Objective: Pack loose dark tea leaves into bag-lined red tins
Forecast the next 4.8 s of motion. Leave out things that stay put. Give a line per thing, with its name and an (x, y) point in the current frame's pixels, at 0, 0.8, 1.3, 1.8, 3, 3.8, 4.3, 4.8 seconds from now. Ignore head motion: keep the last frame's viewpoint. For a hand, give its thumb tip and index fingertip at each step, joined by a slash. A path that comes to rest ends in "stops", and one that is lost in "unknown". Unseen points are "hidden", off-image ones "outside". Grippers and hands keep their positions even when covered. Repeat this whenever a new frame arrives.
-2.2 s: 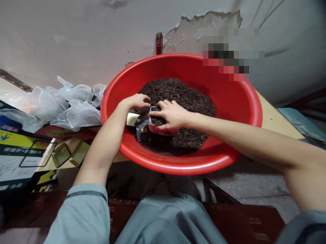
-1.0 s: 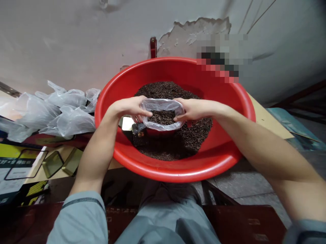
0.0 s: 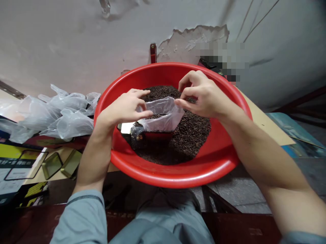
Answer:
clear plastic liner bag: (162, 115) (145, 110) (145, 110) (159, 121) (151, 126) (150, 130) (147, 140) (152, 134)
left hand: (150, 119)/(146, 116) (190, 125)/(205, 115) (194, 118)/(207, 101) (150, 120)/(149, 112) (133, 100)/(140, 98) (151, 137)/(161, 122) unknown
right hand: (170, 108)/(176, 110) (177, 86)/(183, 95) (186, 91)/(189, 98) (161, 132)/(151, 110) (155, 116)/(149, 116) (157, 121)/(159, 124) (158, 131)/(160, 131) (158, 127)/(156, 130)

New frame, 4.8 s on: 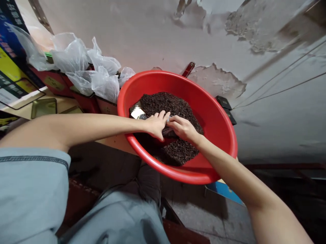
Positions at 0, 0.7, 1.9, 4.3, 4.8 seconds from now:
clear plastic liner bag: (168, 126) (171, 122) (170, 120) hidden hidden
left hand: (162, 142)/(169, 112) (168, 141)/(166, 112) (166, 139)/(170, 113) (168, 121)/(159, 119) (165, 122)/(159, 111)
right hand: (170, 125)/(165, 127) (171, 131)/(171, 134) (167, 133)/(165, 134) unknown

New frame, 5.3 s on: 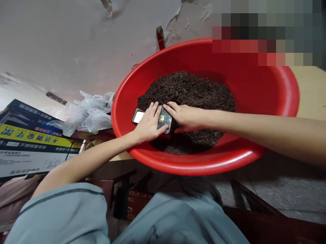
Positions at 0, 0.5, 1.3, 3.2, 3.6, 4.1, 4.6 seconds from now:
red tea tin: (165, 130) (161, 130) (158, 131) (282, 40) (278, 37) (257, 48) (257, 48)
black tin lid: (164, 120) (163, 118) (158, 125) (283, 15) (285, 7) (260, 36) (260, 36)
left hand: (169, 127)/(161, 106) (162, 112)/(158, 102) (148, 100)/(145, 96) (264, 54)/(256, 37) (276, 28)/(275, 23) (164, 65)/(165, 61) (128, 104)/(131, 98)
right hand: (173, 129)/(162, 105) (162, 126)/(162, 101) (176, 118)/(152, 113) (280, 24)/(291, 17) (267, 17)/(262, 29) (145, 126)/(130, 110) (171, 115)/(162, 110)

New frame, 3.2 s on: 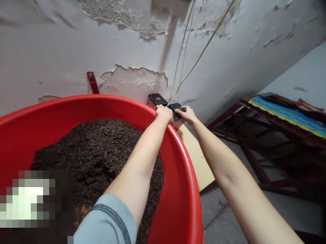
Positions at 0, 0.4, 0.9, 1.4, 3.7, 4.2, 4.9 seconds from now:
clear plastic liner bag: hidden hidden hidden hidden (59, 208) (48, 217) (46, 217)
tin lid with gold interior: (25, 202) (25, 202) (25, 202) (25, 202) (25, 202) (44, 204) (40, 181)
left hand: (172, 126)/(167, 112) (175, 116)/(174, 111) (87, 122)/(92, 115) outside (67, 165)/(65, 167) (59, 185)/(68, 178) (33, 148)/(48, 138)
right hand: (176, 110)/(179, 107) (170, 106)/(169, 109) unknown

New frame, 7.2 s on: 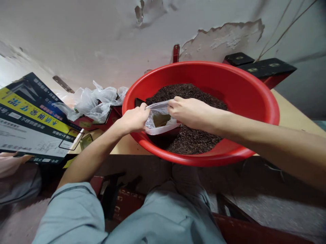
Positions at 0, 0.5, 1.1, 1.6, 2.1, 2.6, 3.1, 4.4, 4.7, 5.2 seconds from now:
red tea tin: (163, 131) (163, 131) (167, 127) (167, 128) (167, 126) (168, 130) (176, 129) (169, 127) stops
clear plastic liner bag: (161, 117) (167, 117) (167, 122) (168, 124) (167, 124) (166, 128) (178, 127) (178, 117) (174, 117) (176, 117)
left hand: (148, 128)/(150, 114) (147, 119)/(151, 112) (153, 131)/(156, 117) (158, 134)/(160, 121) (149, 128)/(151, 126) (176, 107)/(175, 109) (172, 116)/(178, 112) (167, 122)/(178, 113) (160, 124)/(176, 119) (164, 123)/(174, 120)
right hand: (173, 115)/(173, 116) (179, 122)/(172, 107) (180, 130)/(169, 113) (178, 135)/(168, 120) (182, 115)/(177, 113) (179, 125)/(169, 111) (177, 113)/(177, 115) (176, 115)/(178, 105) (172, 121)/(182, 103) (196, 89)/(202, 84)

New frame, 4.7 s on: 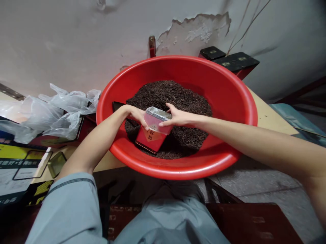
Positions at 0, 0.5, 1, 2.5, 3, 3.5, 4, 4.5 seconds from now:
red tea tin: (153, 132) (155, 131) (159, 127) stops
clear plastic liner bag: (158, 120) (161, 120) (167, 115) (167, 117) stops
left hand: (145, 132)/(161, 122) (149, 129)/(160, 123) (164, 120)/(161, 122) stops
right hand: (158, 126)/(165, 104) (178, 88)/(182, 81) (181, 91)/(182, 98) (175, 93)/(178, 98) (166, 95)/(163, 111) (164, 98)/(162, 110) (169, 77)/(169, 76) (166, 91)/(165, 94)

